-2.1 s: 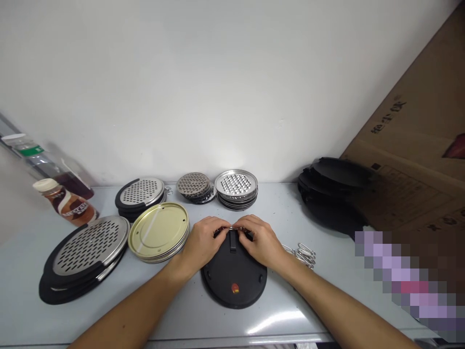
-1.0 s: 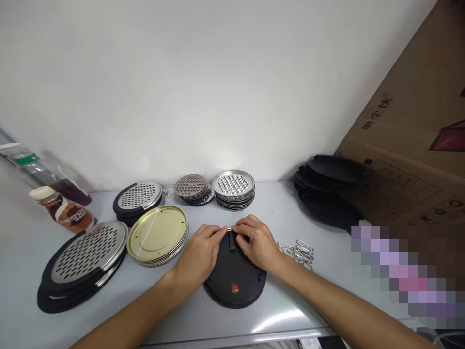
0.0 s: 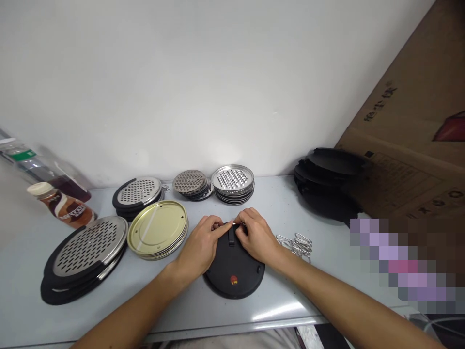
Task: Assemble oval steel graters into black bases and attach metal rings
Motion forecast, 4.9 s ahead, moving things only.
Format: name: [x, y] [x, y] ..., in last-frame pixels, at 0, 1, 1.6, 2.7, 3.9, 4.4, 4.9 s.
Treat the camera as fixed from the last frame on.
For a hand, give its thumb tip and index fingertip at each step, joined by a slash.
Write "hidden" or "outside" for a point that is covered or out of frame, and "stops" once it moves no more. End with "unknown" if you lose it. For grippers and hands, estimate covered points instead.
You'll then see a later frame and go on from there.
black base with steel grater and red sticker: [233, 260] [236, 250] [165, 202] [136, 188] stops
gold round metal tray: [157, 227] [157, 227] [157, 227] [157, 227] [172, 217] [223, 245] [231, 248]
left hand: [219, 232]/[235, 223] [222, 278]/[231, 251] [133, 196]/[137, 195] [117, 188]/[110, 191] [198, 246]/[200, 250] [244, 263]/[248, 272] [217, 283]/[227, 218]
right hand: [241, 226]/[235, 227] [247, 209]/[261, 221] [237, 221]/[244, 237] [233, 231]/[239, 239] [245, 211]/[247, 218] [247, 214]/[250, 223] [249, 226]/[244, 225]

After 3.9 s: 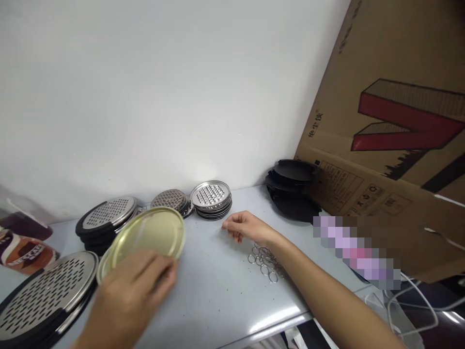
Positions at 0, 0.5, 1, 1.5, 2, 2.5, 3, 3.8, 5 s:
gold round metal tray: [148, 242] [206, 265] [211, 266] [213, 266] [212, 268] [213, 269] [213, 267] [217, 268] [221, 277]
small perforated steel disc: [168, 200] [168, 200] [168, 200] [168, 200] [168, 200] [168, 201] [194, 234] [209, 260] [214, 268]
left hand: [175, 268]/[178, 272] [227, 280]/[231, 288] [199, 307]/[207, 235] [195, 306]/[207, 252] [189, 231]/[181, 208] [183, 209]/[167, 191] [201, 259]/[198, 209] [211, 272]/[219, 245] [207, 267]/[218, 255]
right hand: [222, 226]/[226, 232] [226, 228]/[231, 236] [229, 240]/[225, 240] [229, 238]/[227, 243] [229, 239]/[228, 243] [230, 238]/[228, 243] [229, 237]/[226, 241] [229, 236]/[226, 240] [227, 240]/[224, 242]

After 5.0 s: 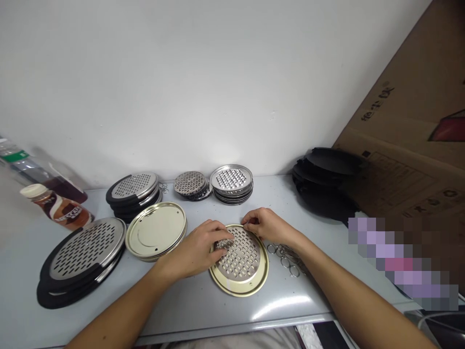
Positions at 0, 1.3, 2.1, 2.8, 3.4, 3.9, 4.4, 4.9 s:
slotted steel grater lid: [231, 177] [231, 177] [231, 177] [231, 177] [231, 177] [232, 178] [228, 177] [229, 244]
left hand: [225, 249]/[238, 240] [223, 235]/[224, 236] [217, 231]/[226, 231] [213, 233]/[229, 234] [221, 207]/[226, 198] [236, 193]/[224, 185] [225, 182]/[217, 180] [203, 262]/[197, 253]
right hand: [246, 226]/[242, 227] [247, 225]/[242, 227] [248, 227]/[241, 229] [247, 226]/[239, 227] [247, 223]/[240, 222] [238, 249]/[234, 226] [243, 310]/[238, 251] [252, 276]/[257, 233]

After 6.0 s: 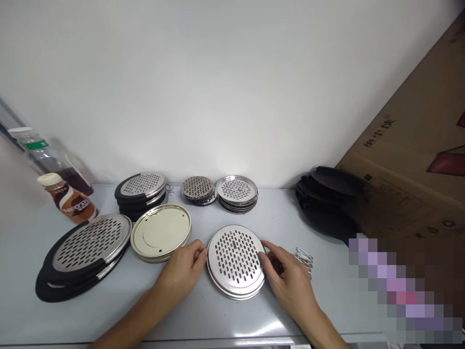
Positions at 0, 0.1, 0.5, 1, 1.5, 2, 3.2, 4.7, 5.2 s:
black base with white sticker: [339, 181] [339, 181] [339, 181] [339, 181] [339, 181] [339, 181] [353, 173] [248, 264] [237, 265]
left hand: [205, 250]/[204, 263] [204, 251]/[204, 262] [202, 254]/[203, 264] [223, 284]/[227, 251] [219, 289]/[229, 255] [216, 286]/[228, 254] [216, 286]/[225, 254] [216, 302]/[225, 254] [220, 302]/[227, 254]
right hand: [262, 255]/[260, 244] [261, 256]/[260, 245] [258, 259]/[259, 246] [248, 285]/[249, 250] [245, 298]/[244, 255] [243, 305]/[243, 254] [380, 179]/[385, 177] [266, 259]/[265, 247] [262, 264]/[257, 251]

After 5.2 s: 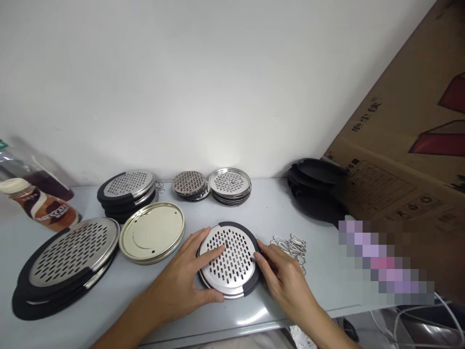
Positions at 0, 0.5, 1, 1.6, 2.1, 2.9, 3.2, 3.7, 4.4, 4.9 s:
small metal ring: hidden hidden hidden hidden hidden hidden [271, 246] [265, 237] [221, 227] [225, 232]
small metal clip: hidden hidden hidden hidden hidden hidden hidden [288, 243] [243, 230] [235, 239]
left hand: [218, 296]/[223, 249] [222, 306]/[223, 246] [213, 293]/[206, 228] [201, 260]/[214, 241] [204, 265]/[212, 245] [263, 253]/[264, 254] [271, 252]/[272, 248] [267, 241]/[268, 242] [222, 226]/[224, 220] [224, 230]/[227, 227]
right hand: [258, 255]/[252, 242] [248, 282]/[253, 242] [251, 292]/[248, 257] [256, 263]/[257, 232] [245, 291]/[257, 233] [300, 263]/[290, 265] [299, 260]/[292, 264] [301, 252]/[297, 254] [246, 226]/[238, 221] [233, 233]/[227, 222]

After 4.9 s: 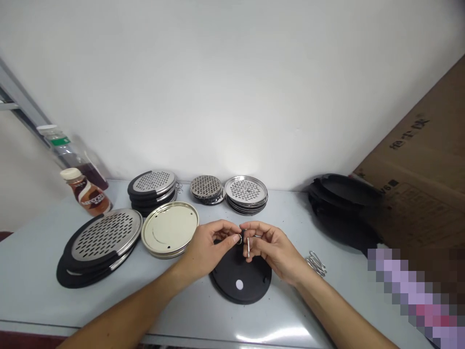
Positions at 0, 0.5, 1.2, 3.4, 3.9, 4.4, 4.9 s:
small metal ring: [238, 238] [242, 244] stops
left hand: [238, 236]/[240, 234] [243, 242]/[249, 239] [243, 246]/[246, 248] [240, 245]/[243, 246] [239, 245]/[242, 247] [240, 245]/[245, 244] [236, 240]/[243, 240]
right hand: [247, 241]/[242, 229] [246, 241]/[246, 232] [246, 244]/[249, 241] [264, 241]/[256, 233] [247, 246]/[244, 247] [248, 244]/[245, 254] [245, 247]/[243, 257]

